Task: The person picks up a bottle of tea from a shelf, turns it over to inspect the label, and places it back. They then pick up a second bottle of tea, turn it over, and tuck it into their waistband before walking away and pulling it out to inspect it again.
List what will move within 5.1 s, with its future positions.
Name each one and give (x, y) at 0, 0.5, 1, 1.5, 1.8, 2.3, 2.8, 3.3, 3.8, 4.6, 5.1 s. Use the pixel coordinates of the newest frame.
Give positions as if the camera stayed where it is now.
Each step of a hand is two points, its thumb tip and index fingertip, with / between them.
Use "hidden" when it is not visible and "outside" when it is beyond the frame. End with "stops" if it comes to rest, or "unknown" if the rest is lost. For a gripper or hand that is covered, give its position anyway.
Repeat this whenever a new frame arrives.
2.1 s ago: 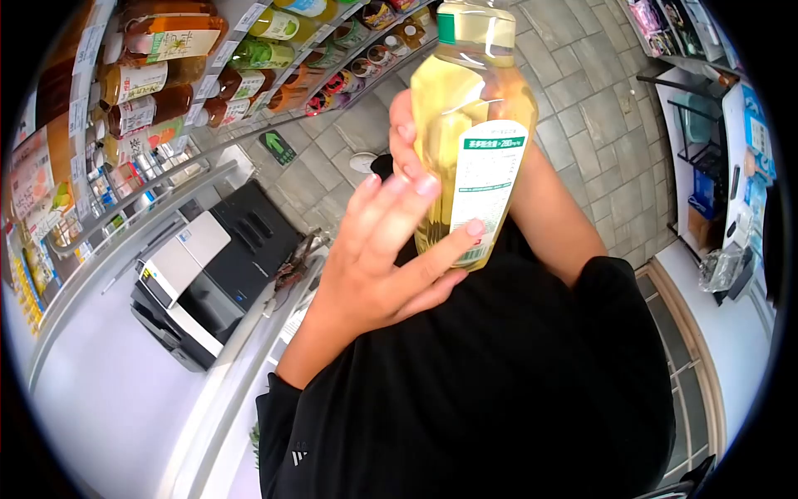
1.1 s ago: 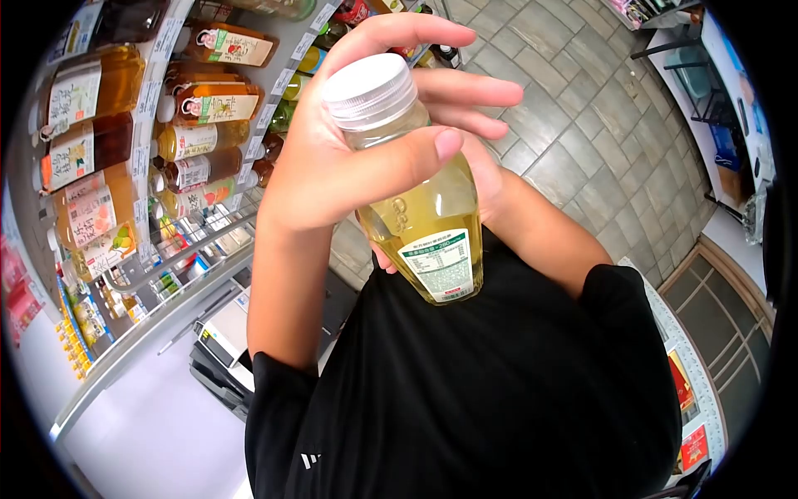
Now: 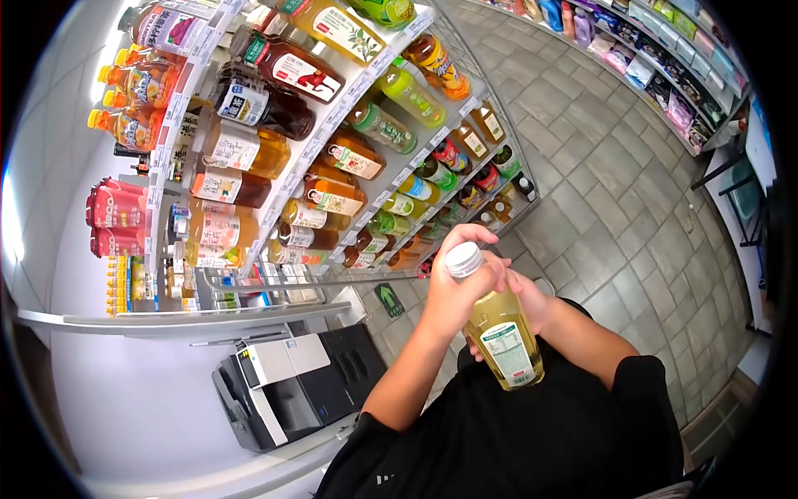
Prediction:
pale yellow tea bottle with white cap and green neck band: (497, 324) (485, 323) (456, 329) (478, 323) (482, 325) (495, 315) (490, 319) (481, 317) (454, 313) (366, 97) (310, 21)
left hand: (496, 264)/(491, 237) (488, 267)/(486, 244) (461, 310)/(454, 256) (450, 292)/(469, 254) (451, 292)/(471, 257) (489, 336)/(462, 277) (489, 383)/(463, 321) (482, 374)/(458, 329) (477, 357)/(442, 317) (414, 359)/(390, 324) (368, 359)/(367, 345)
right hand: (491, 262)/(459, 309) (488, 262)/(450, 298) (467, 279)/(437, 290) (482, 275)/(452, 291) (488, 268)/(453, 289) (497, 268)/(468, 289) (498, 273)/(466, 297) (495, 275)/(463, 291) (476, 283)/(444, 292) (356, 162)/(388, 88) (297, 56)/(338, 0)

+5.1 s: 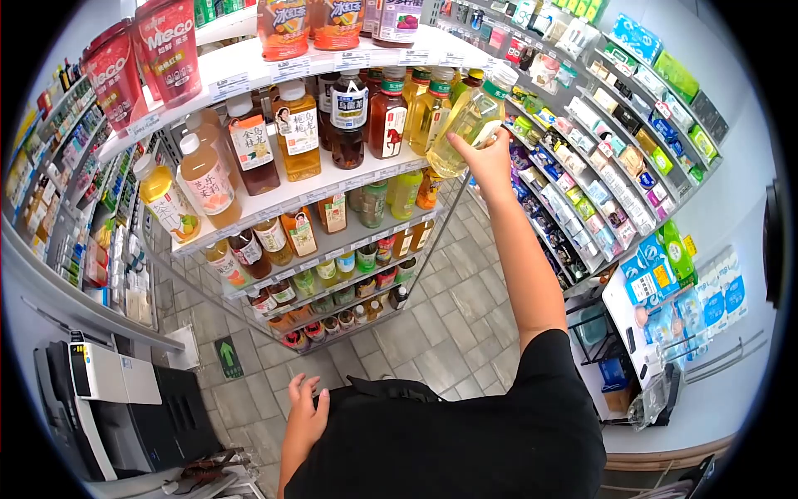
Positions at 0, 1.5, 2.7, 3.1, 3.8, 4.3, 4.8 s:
pale yellow tea bottle with white cap and green neck band: (470, 125) (417, 170) (379, 319) (369, 320) (363, 341) (423, 356) (433, 371)
left hand: (325, 393)/(318, 380) (316, 338)/(322, 320) (368, 358)/(362, 323) (363, 357)/(358, 327) (330, 329)/(379, 340) (402, 348)/(447, 370) (403, 365)/(450, 368)
right hand: (453, 136)/(484, 127) (452, 130)/(397, 139) (389, 320)/(380, 317) (394, 316)/(380, 315) (402, 335)/(393, 340) (458, 311)/(431, 317) (448, 305)/(422, 339)

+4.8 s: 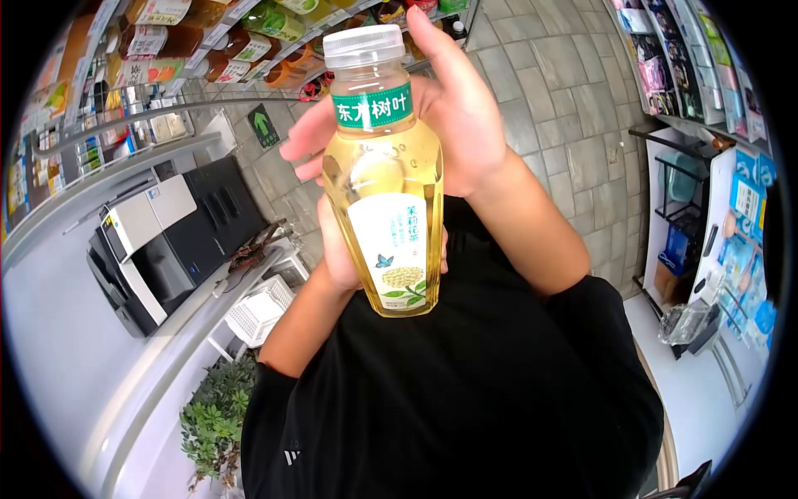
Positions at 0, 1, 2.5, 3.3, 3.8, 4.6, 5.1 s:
pale yellow tea bottle with white cap and green neck band: (385, 187) (382, 181) (379, 197) (391, 154) (436, 171) (386, 160) (372, 138)
left hand: (320, 167)/(432, 187) (332, 155)/(428, 207) (322, 177)/(423, 207) (373, 194)/(350, 163) (395, 218)/(395, 180) (385, 198)/(390, 146) (386, 204)/(372, 98)
right hand: (417, 15)/(302, 122) (410, 61)/(337, 99) (418, 91)/(349, 105) (449, 116)/(379, 113) (453, 111)/(408, 124) (407, 96)/(347, 113) (403, 74)/(337, 80)

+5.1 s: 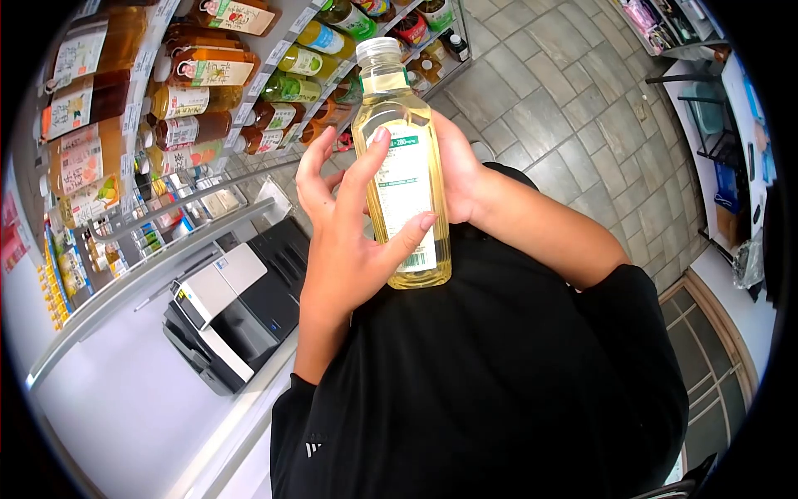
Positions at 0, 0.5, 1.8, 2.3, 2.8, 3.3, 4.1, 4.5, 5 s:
pale yellow tea bottle with white cap and green neck band: (400, 168) (432, 146) (268, 173) (238, 183) (214, 193) (266, 195) (410, 185) (375, 202) (303, 211)
left hand: (426, 219)/(386, 138) (447, 201)/(416, 126) (284, 208)/(255, 160) (231, 199)/(240, 160) (155, 204)/(237, 136) (186, 188)/(268, 124) (326, 148)/(404, 125) (298, 172)/(368, 144) (248, 183)/(305, 154)
right hand: (409, 108)/(358, 130) (443, 102)/(400, 120) (268, 138)/(289, 154) (244, 181)/(262, 162) (241, 231)/(258, 140) (284, 265)/(287, 162) (416, 225)/(403, 175) (369, 237)/(366, 189) (298, 241)/(305, 196)

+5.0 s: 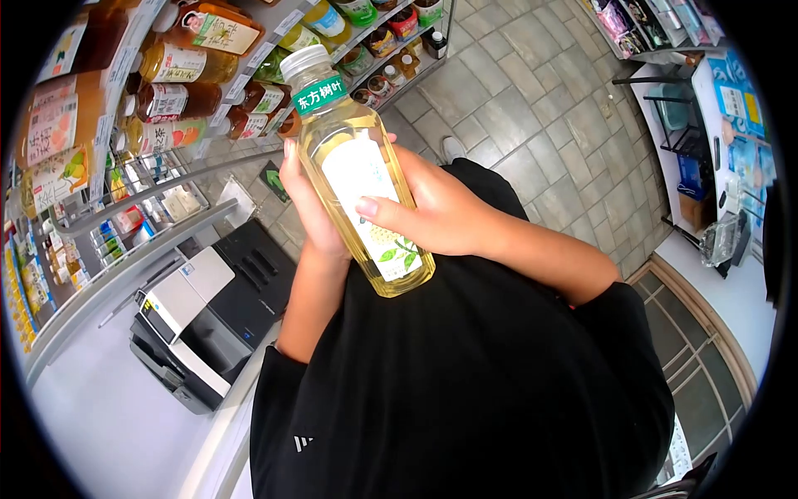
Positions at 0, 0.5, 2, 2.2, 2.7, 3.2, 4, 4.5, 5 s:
pale yellow tea bottle with white cap and green neck band: (359, 177) (300, 179) (279, 148) (276, 147) (284, 162) (292, 170) (283, 177) (259, 180) (259, 171)
left hand: (284, 141)/(360, 113) (250, 149)/(313, 126) (293, 200)/(234, 127) (301, 207)/(229, 132) (305, 213)/(248, 139) (315, 221)/(258, 147) (304, 223)/(254, 156) (235, 199)/(250, 160) (227, 176)/(270, 149)
right hand: (362, 210)/(356, 162) (299, 205)/(295, 167) (305, 115)/(293, 134) (297, 123)/(296, 134) (282, 184)/(299, 153) (288, 191)/(298, 159) (276, 197)/(293, 169) (251, 189)/(267, 166) (268, 184)/(276, 153)

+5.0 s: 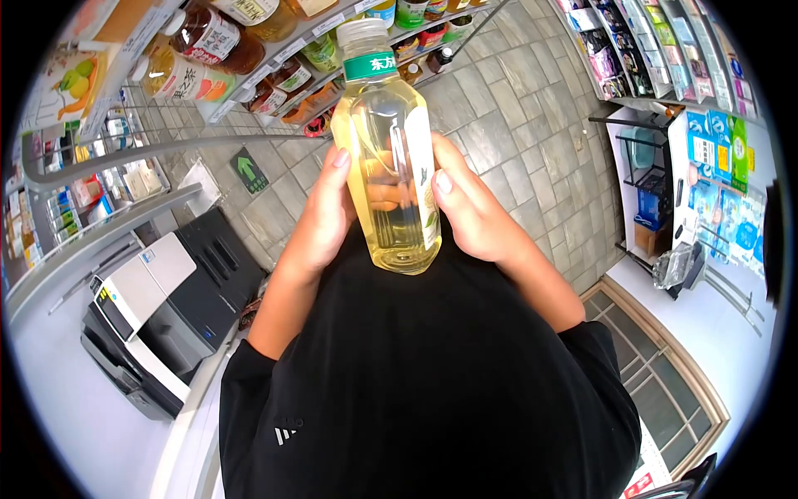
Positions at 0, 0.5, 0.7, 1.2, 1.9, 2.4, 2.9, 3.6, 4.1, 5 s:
pale yellow tea bottle with white cap and green neck band: (387, 152) (375, 157) (389, 164) (465, 202) (546, 244) (489, 330) (407, 346) (383, 341) (391, 347) (388, 300)
left hand: (341, 146)/(382, 131) (311, 116)/(398, 103) (327, 116)/(426, 121) (419, 154)/(504, 161) (513, 220)/(571, 216) (423, 303)/(490, 288) (363, 326)/(410, 305) (371, 317)/(391, 319) (389, 333)/(391, 332) (378, 301)/(374, 282)
right hand: (429, 172)/(406, 138) (442, 196)/(426, 150) (442, 205)/(438, 144) (509, 227)/(498, 185) (601, 253)/(599, 219) (505, 343)/(513, 336) (423, 362)/(409, 363) (405, 339)/(398, 306) (414, 356)/(425, 326) (420, 298)/(427, 287)

